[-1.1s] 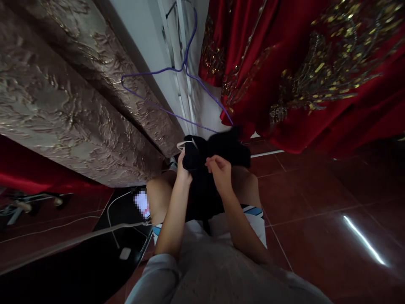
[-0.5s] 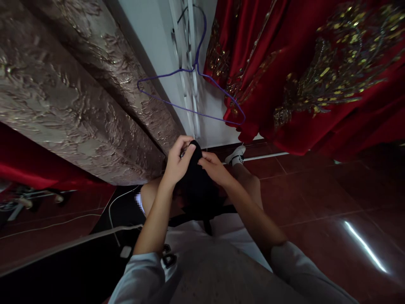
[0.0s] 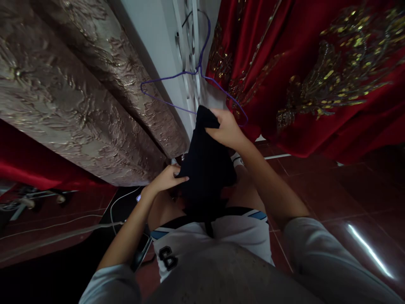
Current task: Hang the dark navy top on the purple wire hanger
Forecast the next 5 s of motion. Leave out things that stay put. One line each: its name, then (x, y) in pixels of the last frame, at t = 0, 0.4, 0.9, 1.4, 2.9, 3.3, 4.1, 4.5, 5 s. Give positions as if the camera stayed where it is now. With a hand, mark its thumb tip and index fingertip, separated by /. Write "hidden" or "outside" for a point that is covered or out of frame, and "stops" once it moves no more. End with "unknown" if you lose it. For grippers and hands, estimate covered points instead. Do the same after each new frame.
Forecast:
dark navy top: (204, 160) (203, 161) (217, 161) (200, 151) (210, 138) (220, 133) (209, 160) (181, 188) (196, 119)
purple wire hanger: (196, 89) (196, 89) (196, 89) (218, 92) (206, 89) (210, 85) (175, 114) (180, 166) (167, 59)
left hand: (191, 179)/(189, 181) (194, 173)/(194, 163) (207, 172)/(206, 172) (160, 131)/(155, 136) (165, 108)/(168, 100) (167, 104)/(169, 93) (176, 107)/(186, 98) (178, 174)/(186, 174) (154, 121)/(155, 100)
right hand: (203, 128)/(203, 122) (204, 117)/(201, 120) (225, 121)/(227, 124) (224, 122)/(227, 125) (261, 106)/(242, 113) (281, 88)/(277, 95) (249, 153)/(237, 142) (219, 148)/(212, 129) (266, 47)/(255, 57)

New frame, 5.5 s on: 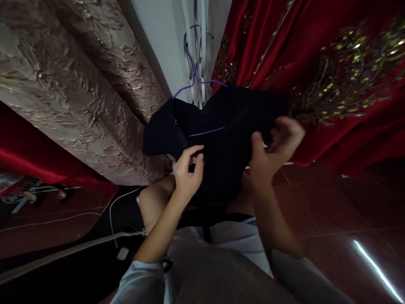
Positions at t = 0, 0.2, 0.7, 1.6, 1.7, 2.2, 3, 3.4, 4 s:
dark navy top: (212, 142) (210, 137) (211, 138) (206, 144) (205, 143) (205, 142) (203, 167) (207, 160) (205, 157)
purple wire hanger: (200, 95) (200, 95) (200, 95) (200, 95) (200, 95) (200, 95) (200, 95) (200, 95) (214, 98)
left hand: (200, 156)/(201, 148) (206, 160)/(206, 155) (201, 177)/(188, 166) (205, 117)/(198, 113) (199, 111)/(194, 110) (163, 143)/(166, 146) (189, 182)/(186, 184) (166, 173)/(166, 170) (167, 156)/(160, 154)
right hand: (253, 136)/(274, 123) (210, 164)/(215, 166) (209, 171)/(208, 182) (202, 107)/(201, 123) (203, 117)/(202, 131) (197, 161)/(195, 170) (201, 127)/(197, 122) (226, 123)/(236, 132) (234, 121)/(242, 128)

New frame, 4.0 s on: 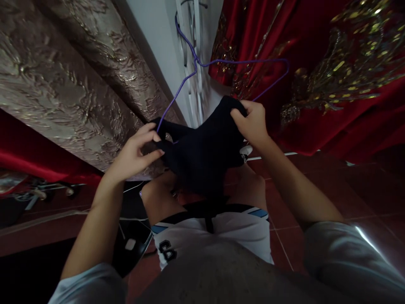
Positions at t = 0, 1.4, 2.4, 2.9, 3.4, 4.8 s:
dark navy top: (202, 150) (213, 133) (170, 187) (193, 121) (204, 135) (203, 130)
purple wire hanger: (209, 86) (196, 79) (176, 152) (211, 62) (206, 78) (206, 78)
left hand: (163, 151)/(156, 149) (154, 104)/(157, 105) (209, 126)/(218, 125) (146, 135)/(162, 130) (181, 166)/(175, 159) (211, 165)/(214, 164)

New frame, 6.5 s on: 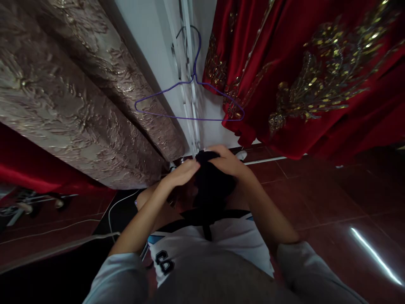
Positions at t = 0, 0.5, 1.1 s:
dark navy top: (210, 179) (198, 161) (197, 156)
purple wire hanger: (191, 96) (191, 96) (212, 98)
left hand: (203, 165)/(205, 167) (163, 164)/(159, 170) (151, 133)/(150, 140)
right hand: (207, 158)/(203, 160) (210, 127)/(212, 131) (219, 128)/(225, 135)

